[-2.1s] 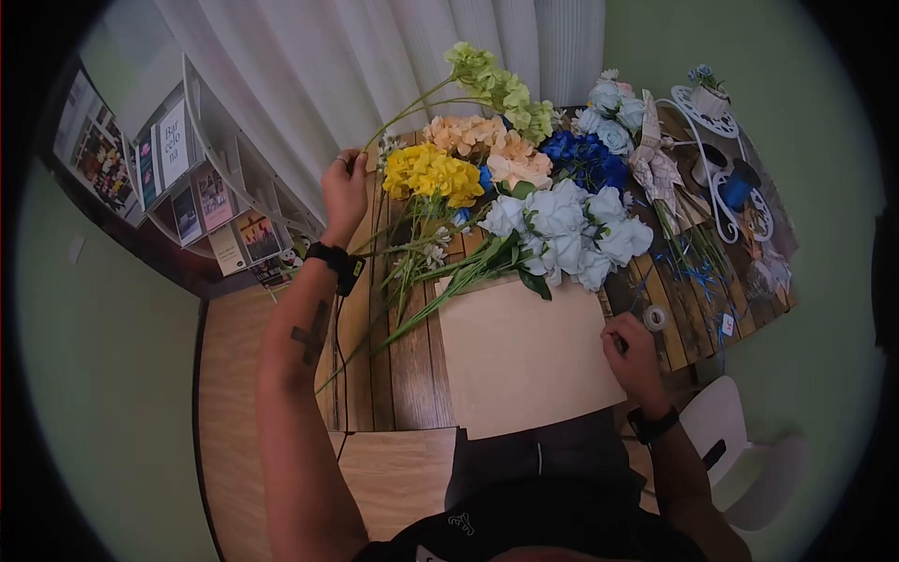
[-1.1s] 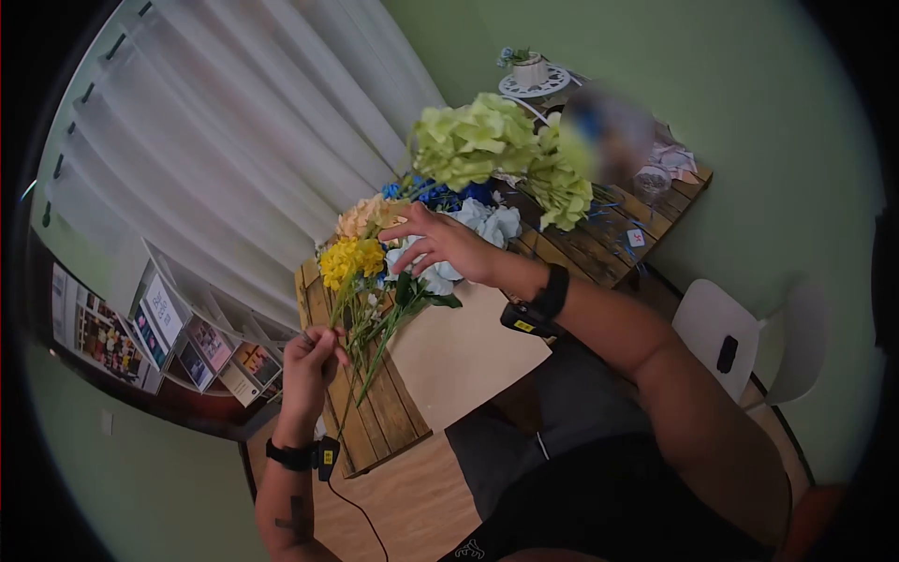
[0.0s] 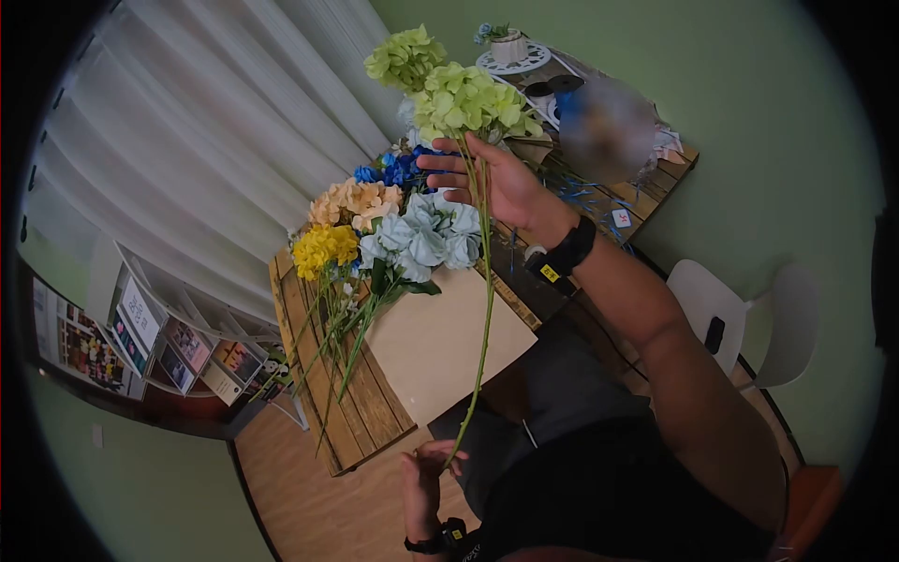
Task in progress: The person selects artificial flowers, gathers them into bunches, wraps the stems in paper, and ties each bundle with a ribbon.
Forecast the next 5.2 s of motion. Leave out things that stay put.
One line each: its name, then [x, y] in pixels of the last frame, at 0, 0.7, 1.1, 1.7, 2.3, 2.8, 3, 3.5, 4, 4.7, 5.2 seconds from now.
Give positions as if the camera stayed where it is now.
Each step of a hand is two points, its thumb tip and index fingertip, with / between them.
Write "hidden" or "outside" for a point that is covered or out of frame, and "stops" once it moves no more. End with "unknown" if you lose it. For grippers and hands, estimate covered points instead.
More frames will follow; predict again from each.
green hydrangea stem: [461, 112] [353, 256] [375, 221] [292, 172] [312, 191] stops
cream rose stem: [377, 215] [377, 215] [377, 215] [377, 215] [377, 215] [377, 215] [375, 219] [371, 215] [348, 203] [305, 191] [330, 184]
left hand: [405, 452]/[457, 443] [454, 439]/[458, 425] [367, 436]/[372, 432] [275, 319]/[280, 319] [306, 280]/[301, 280] [345, 306]/[328, 293] [341, 312]/[328, 300] [322, 299]/[321, 300] [305, 287]/[316, 294] [249, 261]/[250, 260] [312, 263]/[306, 254]
right hand: [472, 132]/[432, 144] [380, 302]/[366, 314] [398, 282]/[383, 293] [467, 151]/[431, 170] [464, 159]/[433, 179] [463, 162]/[434, 182] stops

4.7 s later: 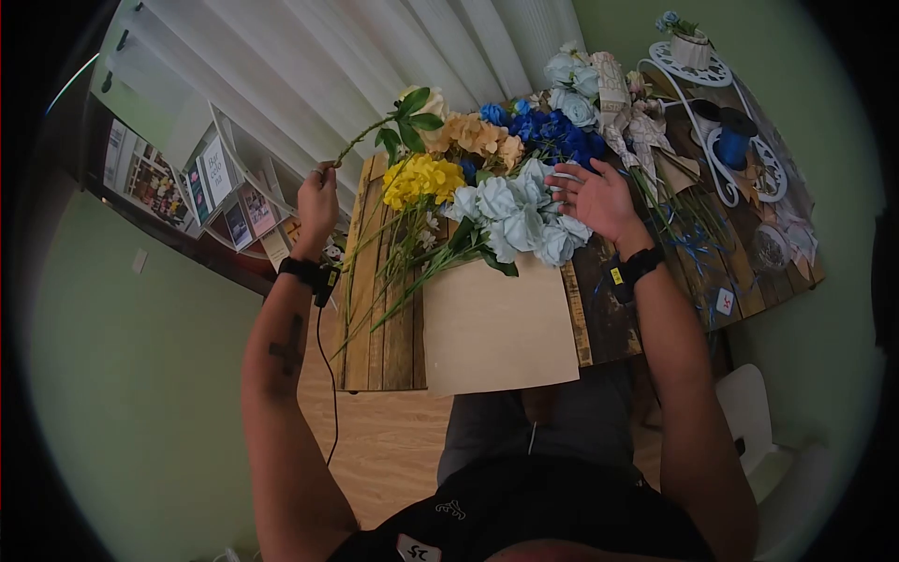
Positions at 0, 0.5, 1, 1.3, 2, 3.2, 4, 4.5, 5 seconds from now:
cream rose stem: [410, 118] [443, 117] [374, 165] stops
yellow hydrangea stem: [421, 183] [421, 183] [434, 178] [416, 154] [383, 132] [288, 145] [319, 143] [392, 128] [396, 147]
left hand: [329, 168]/[333, 166] [399, 188]/[396, 175] [419, 227]/[409, 210] [385, 185]/[387, 174] [351, 151]/[353, 142] [281, 195]/[294, 187] [307, 201]/[309, 199] [369, 176]/[364, 176] [354, 196]/[358, 185]

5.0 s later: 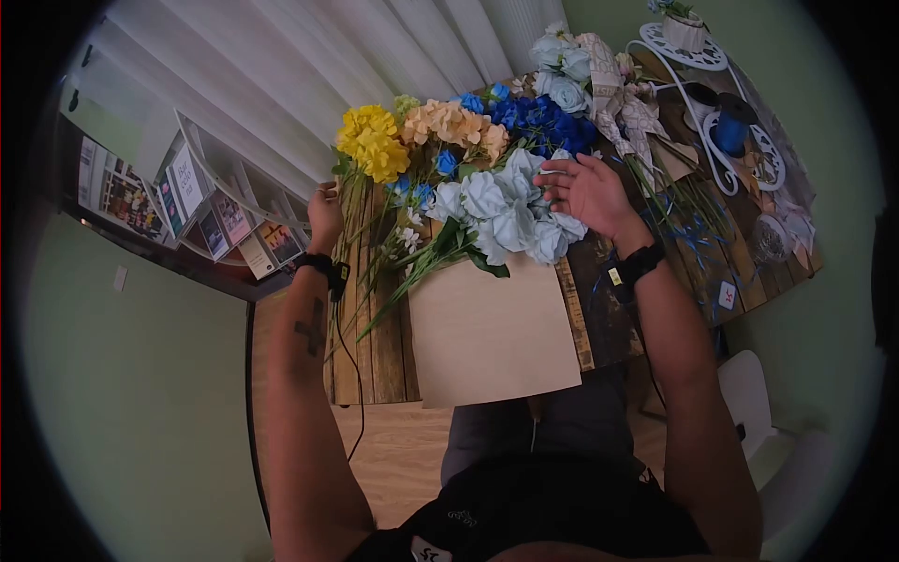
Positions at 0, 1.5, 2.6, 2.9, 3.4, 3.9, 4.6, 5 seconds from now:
yellow hydrangea stem: [371, 142] [381, 170] stops
peach hydrangea stem: [455, 129] [451, 129] [440, 117] [433, 127] [442, 144] stops
large pale blue rose bunch: [493, 215] [493, 215] [493, 215] [493, 215] [493, 215] [496, 209] [330, 135] [332, 131]
left hand: [329, 198]/[332, 185] [416, 223]/[421, 222] [360, 207]/[362, 203] [352, 198]/[349, 199] [389, 245]/[386, 227] [413, 286]/[409, 267] [340, 264]/[346, 262] [342, 283]/[351, 273]
right hand: [580, 154]/[544, 167] [577, 156]/[543, 168] [576, 157]/[542, 170] [576, 156]/[542, 171] [618, 140]/[560, 148] [628, 140]/[576, 140] [619, 142]/[575, 143] [617, 143]/[575, 145]

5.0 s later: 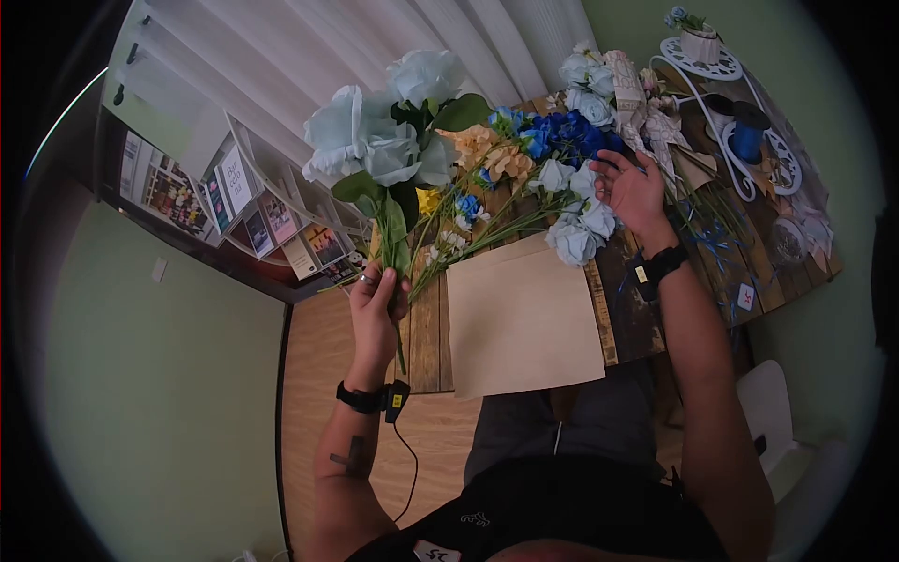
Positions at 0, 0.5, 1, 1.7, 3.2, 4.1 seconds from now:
large pale blue rose bunch: [386, 136] [381, 160] [616, 147] [687, 252] [534, 184] [543, 192]
white daisy sprig: hidden hidden hidden hidden [342, 228] [430, 212]
left hand: [391, 269]/[399, 261] [417, 333]/[404, 316] [505, 409]/[498, 375] [426, 284]/[424, 274] [449, 372]/[444, 357] [481, 356]/[464, 337]
right hand: [638, 152]/[600, 155] [469, 296]/[453, 275] [498, 345]/[489, 338] [608, 352]/[598, 353] [486, 362]/[469, 364] [494, 346]/[469, 354]

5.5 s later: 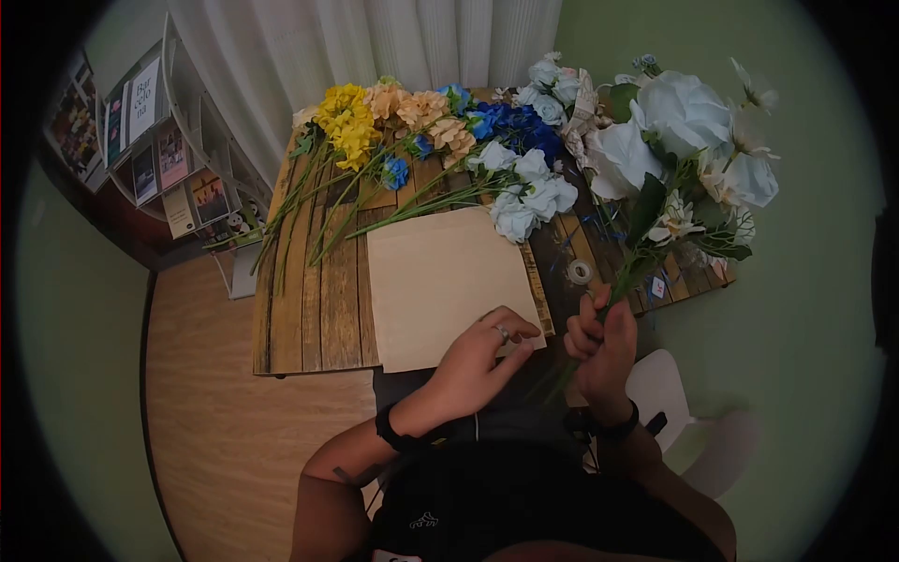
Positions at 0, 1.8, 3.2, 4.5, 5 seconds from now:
cream rose stem: [305, 126] hidden [300, 129] outside outside
large pale blue rose bunch: [674, 143] [697, 222] [630, 181] [622, 124] [639, 74]
white daisy sprig: [723, 176] [710, 253] [668, 203] [697, 165] [735, 136]
dark blue hydrangea stem: [515, 126] [411, 35] [402, 82] stops
left hand: [527, 346]/[534, 338] [317, 127]/[313, 126] [296, 183]/[300, 185] [232, 141]/[245, 138] [452, 275]/[450, 256]
right hand: [626, 303]/[597, 307] [648, 339]/[628, 344] [617, 306]/[597, 313] [579, 288]/[572, 303] [593, 294]/[558, 315]

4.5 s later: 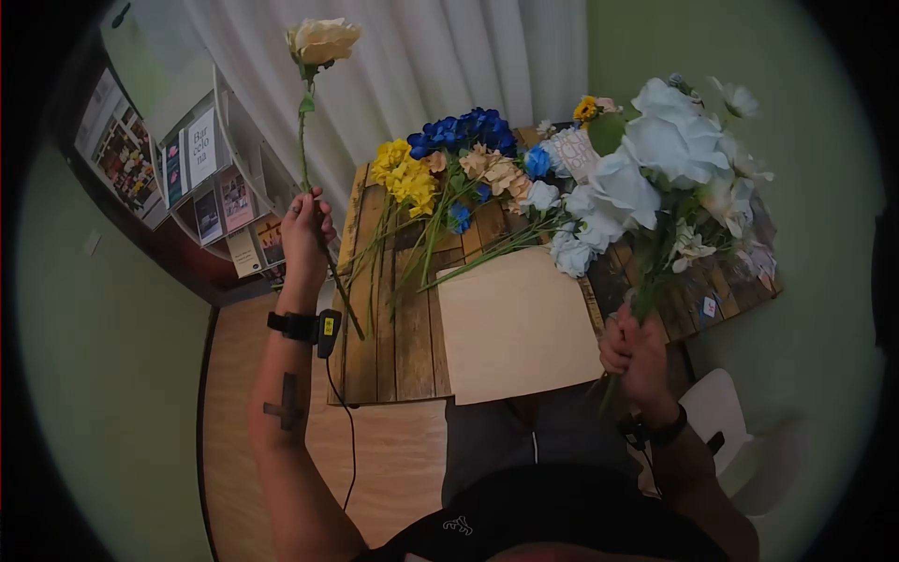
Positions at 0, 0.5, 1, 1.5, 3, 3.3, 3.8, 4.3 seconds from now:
cream rose stem: [317, 59] [486, 25] [456, 81] [434, 22] [289, 255] [279, 240] [278, 165] [285, 168]
large pale blue rose bunch: [655, 162] [660, 122] [672, 130] [687, 124] [492, 160] [484, 154] [499, 151] [468, 140]
white daisy sprig: [723, 190] [748, 160] [767, 176] [787, 191] [618, 150] [606, 188] [598, 205] [560, 167]
left hand: [307, 195]/[319, 191] [520, 312]/[518, 296] [590, 338]/[584, 336] [591, 319]/[580, 305] [513, 317]/[536, 279] [506, 333]/[568, 295] [542, 335]/[574, 304] [497, 301]/[562, 269]
right hand: [629, 315]/[624, 329] [637, 320]/[610, 340] [619, 325]/[579, 306] [618, 314]/[579, 291] [549, 358]/[539, 375] [550, 353]/[536, 374] [555, 360]/[535, 382] [539, 366]/[530, 393]

